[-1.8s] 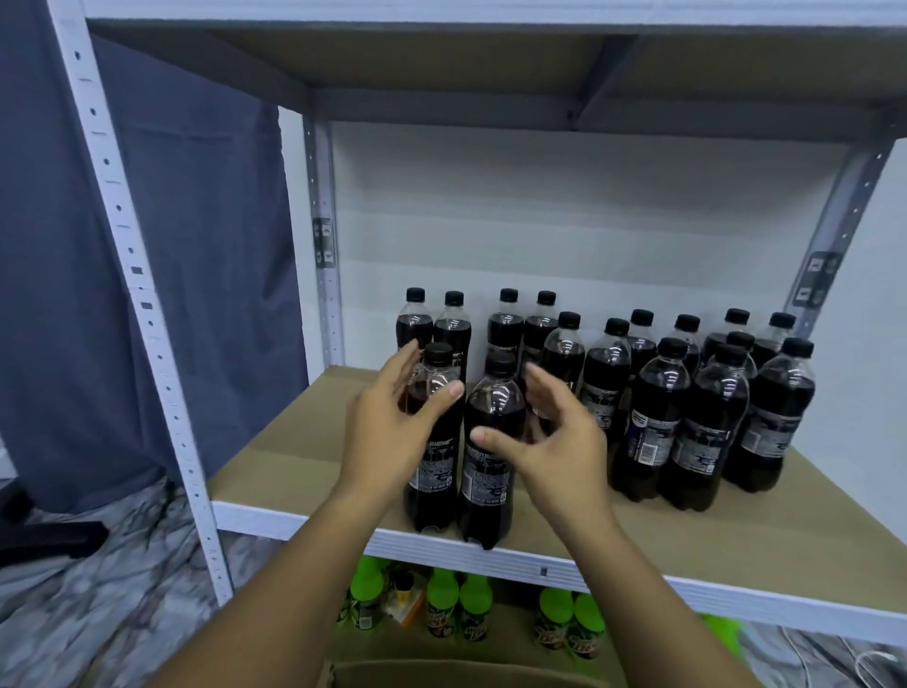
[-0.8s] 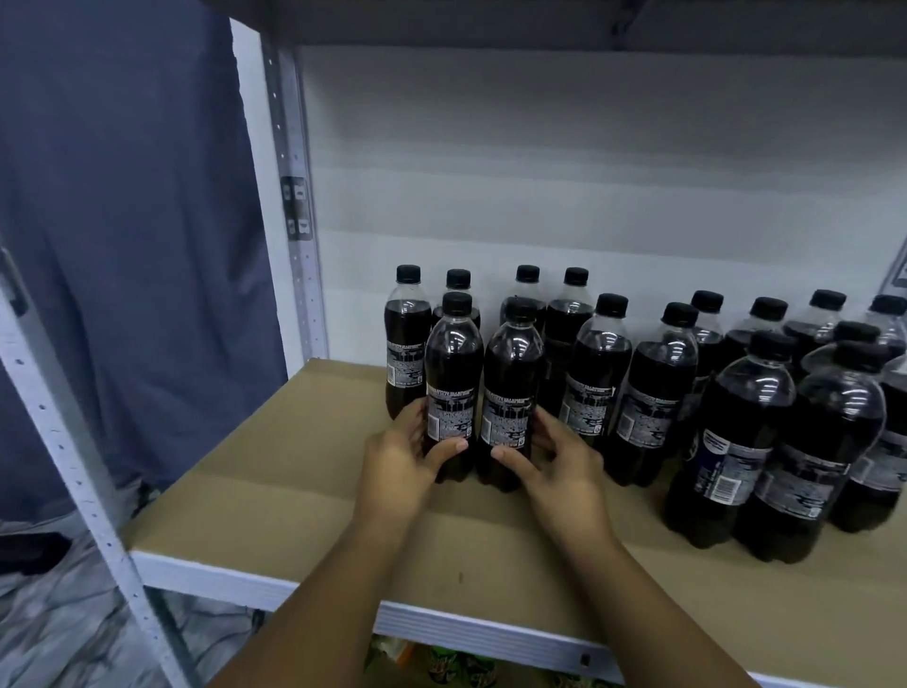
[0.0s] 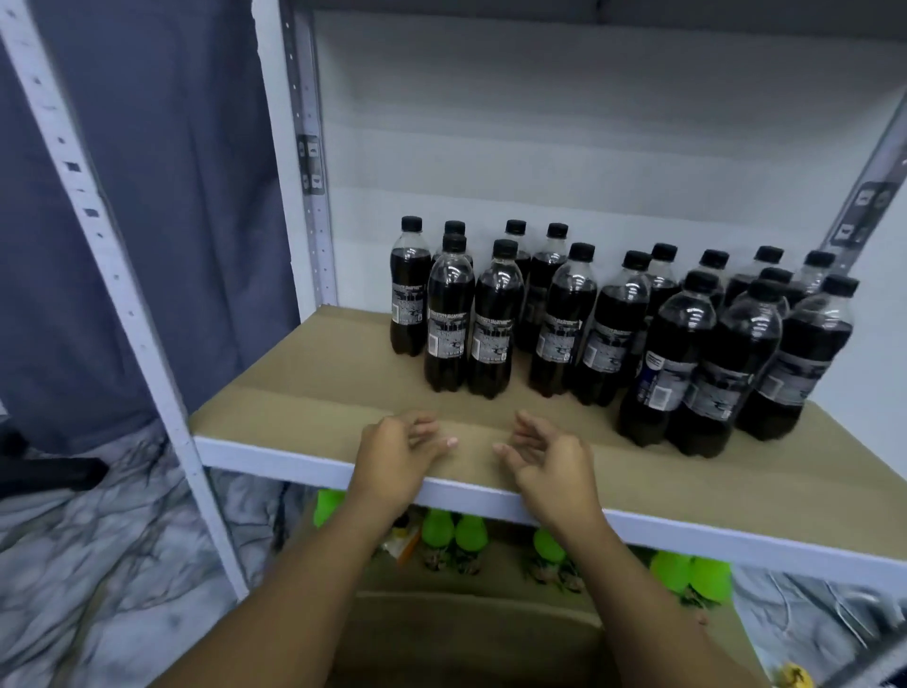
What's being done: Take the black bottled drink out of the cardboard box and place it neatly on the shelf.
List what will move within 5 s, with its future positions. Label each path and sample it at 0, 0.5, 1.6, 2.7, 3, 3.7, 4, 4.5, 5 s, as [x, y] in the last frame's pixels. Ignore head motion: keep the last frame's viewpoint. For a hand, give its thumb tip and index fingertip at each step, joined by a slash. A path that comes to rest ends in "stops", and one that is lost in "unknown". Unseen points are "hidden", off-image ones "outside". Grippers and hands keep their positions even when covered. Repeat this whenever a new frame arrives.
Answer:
black cola bottle: hidden hidden outside [335, 417] [290, 347] [293, 338] [300, 329] [312, 280] [313, 276]
black cola bottle: hidden outside outside [409, 430] [353, 359] [348, 345] [354, 332] [352, 284] [353, 279]
left hand: [455, 442]/[433, 417] outside/[492, 654] outside [359, 318]/[362, 301] [307, 262]/[310, 247] [310, 373]/[273, 314] [316, 392]/[289, 336] [321, 331]/[306, 291] [317, 352]/[306, 333]
right hand: [496, 449]/[518, 414] outside/[574, 639] outside [400, 327]/[423, 292] [342, 272]/[368, 249] [333, 403]/[390, 339] [344, 405]/[365, 364] [346, 338]/[368, 311] [353, 348]/[367, 345]

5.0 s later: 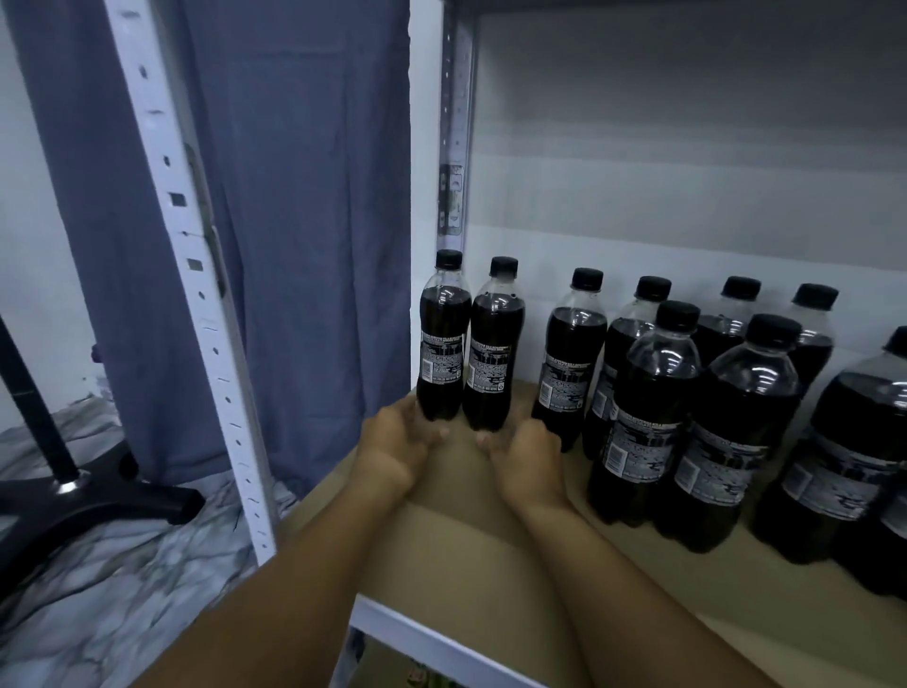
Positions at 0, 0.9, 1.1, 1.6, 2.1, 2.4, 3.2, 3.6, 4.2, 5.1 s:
left hand: [438, 435]/[425, 406] outside outside outside outside outside unknown
right hand: [484, 436]/[501, 432] outside outside outside outside outside unknown

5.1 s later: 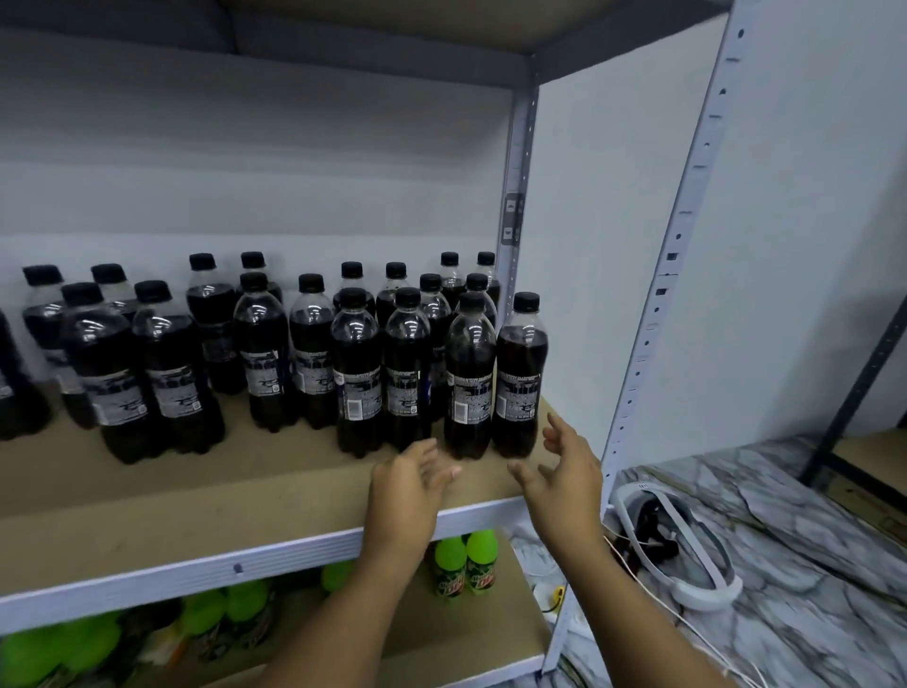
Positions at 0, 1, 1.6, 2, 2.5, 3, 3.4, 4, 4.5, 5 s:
black cola bottle: hidden outside outside outside outside [75, 494] [95, 455] [136, 429] [165, 395] [160, 411]
black cola bottle: hidden outside outside outside [104, 647] [203, 458] [212, 442] [236, 422] [258, 390] [258, 382]
left hand: [457, 470]/[433, 437] outside outside outside [29, 566]/[72, 512] [119, 367]/[141, 332] [137, 350]/[145, 308] [187, 475]/[154, 425] [207, 444]/[193, 409] [178, 603]/[168, 563]
right hand: [512, 464]/[547, 413] outside outside outside [158, 532]/[133, 480] [219, 366]/[206, 331] [207, 368]/[226, 313] [204, 500]/[271, 433] [239, 464]/[291, 408] [268, 604]/[303, 541]

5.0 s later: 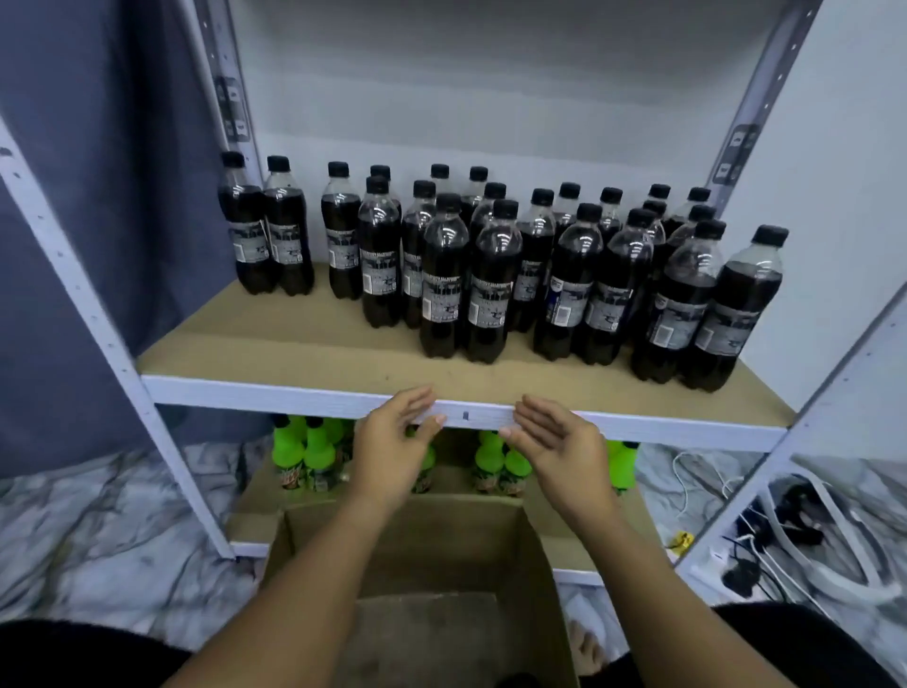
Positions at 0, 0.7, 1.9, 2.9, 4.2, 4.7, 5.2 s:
black cola bottle: hidden outside [348, 505] [267, 285] [276, 265] stops
black cola bottle: hidden outside [403, 509] [317, 284] [326, 269] stops
open cardboard box: [418, 603] [418, 603] [418, 603] [418, 603] [418, 603] [418, 603] [405, 658]
left hand: [442, 422]/[431, 394] outside [359, 462]/[364, 428] [272, 212]/[263, 183] [291, 305]/[267, 269] [289, 398]/[268, 361] [260, 669]/[278, 596]
right hand: [506, 440]/[524, 405] outside/[548, 687] [405, 453]/[412, 451] [304, 206]/[318, 201] [319, 321]/[349, 291] [390, 404]/[407, 369] [530, 618]/[533, 595]

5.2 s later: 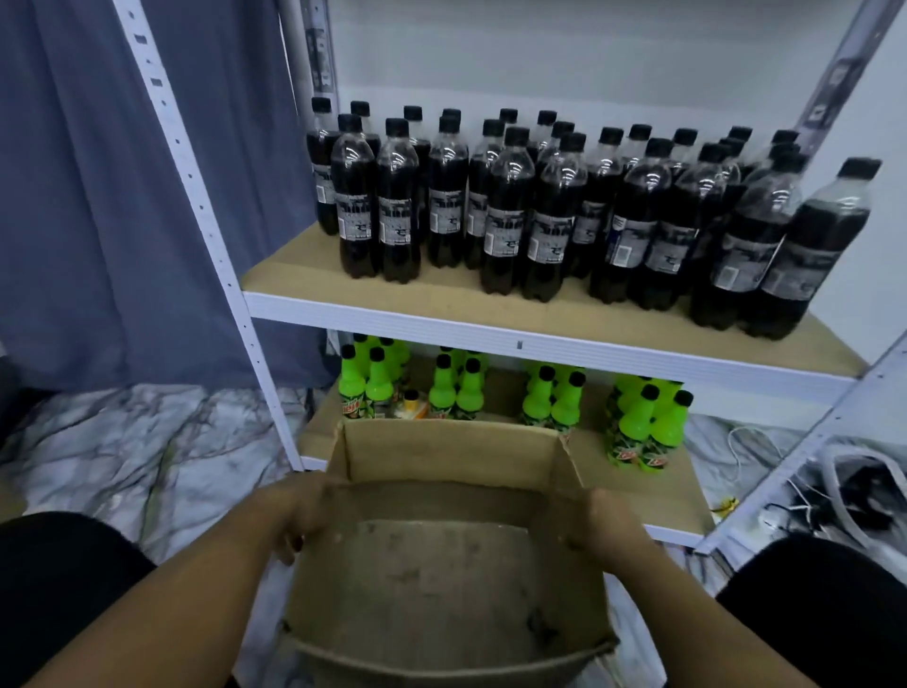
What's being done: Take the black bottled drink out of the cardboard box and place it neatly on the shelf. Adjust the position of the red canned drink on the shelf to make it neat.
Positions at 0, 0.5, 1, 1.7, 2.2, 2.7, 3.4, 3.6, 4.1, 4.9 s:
open cardboard box: [451, 553] [442, 524] [302, 471] outside outside outside outside outside hidden hidden
left hand: [333, 533]/[347, 485] [296, 525]/[313, 520] [64, 576]/[116, 509] outside outside outside outside outside outside outside
right hand: [568, 529]/[572, 513] [590, 559]/[572, 523] [526, 464]/[484, 422] outside outside outside outside outside outside outside

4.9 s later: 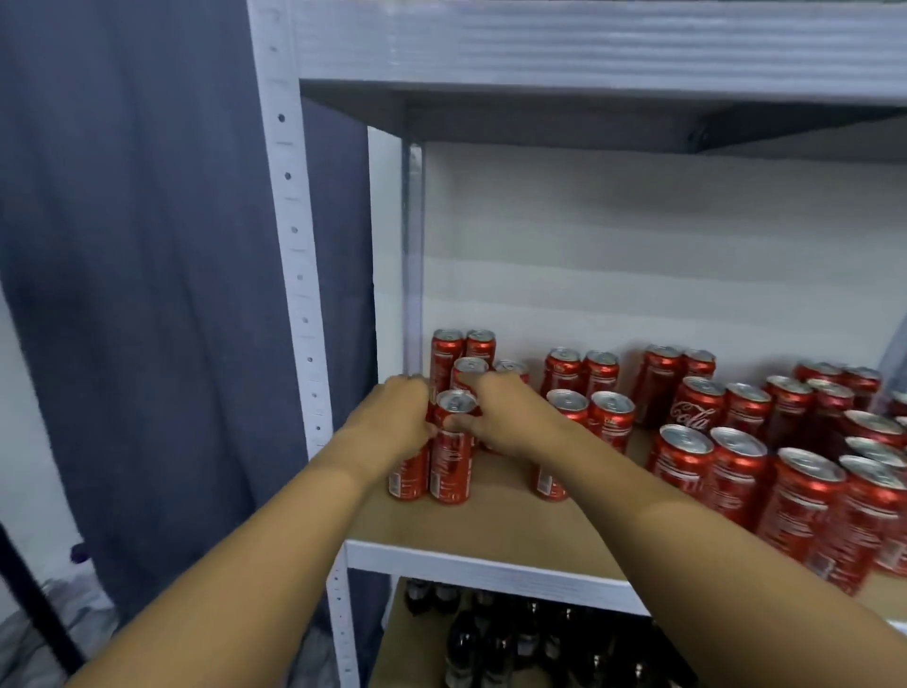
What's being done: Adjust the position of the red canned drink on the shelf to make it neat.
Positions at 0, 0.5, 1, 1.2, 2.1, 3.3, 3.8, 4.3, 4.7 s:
red Coca-Cola can: [452, 448] [461, 451] [463, 453] [464, 453] [462, 456] [456, 461] [456, 461] [447, 471] [443, 474]
left hand: [430, 427]/[425, 413] [421, 438]/[436, 400] [442, 440]/[449, 396] [433, 435]/[447, 398] [433, 444]/[432, 401] [425, 446]/[428, 399] [431, 445]/[415, 402] [418, 451]/[407, 407] [413, 452]/[403, 405]
right hand: [449, 421]/[456, 399] [459, 427]/[447, 398] [451, 434]/[456, 409] [446, 429]/[455, 409] [450, 438]/[462, 402] [454, 445]/[447, 405] [455, 464]/[463, 414] [459, 470]/[450, 415] [458, 477]/[455, 410]

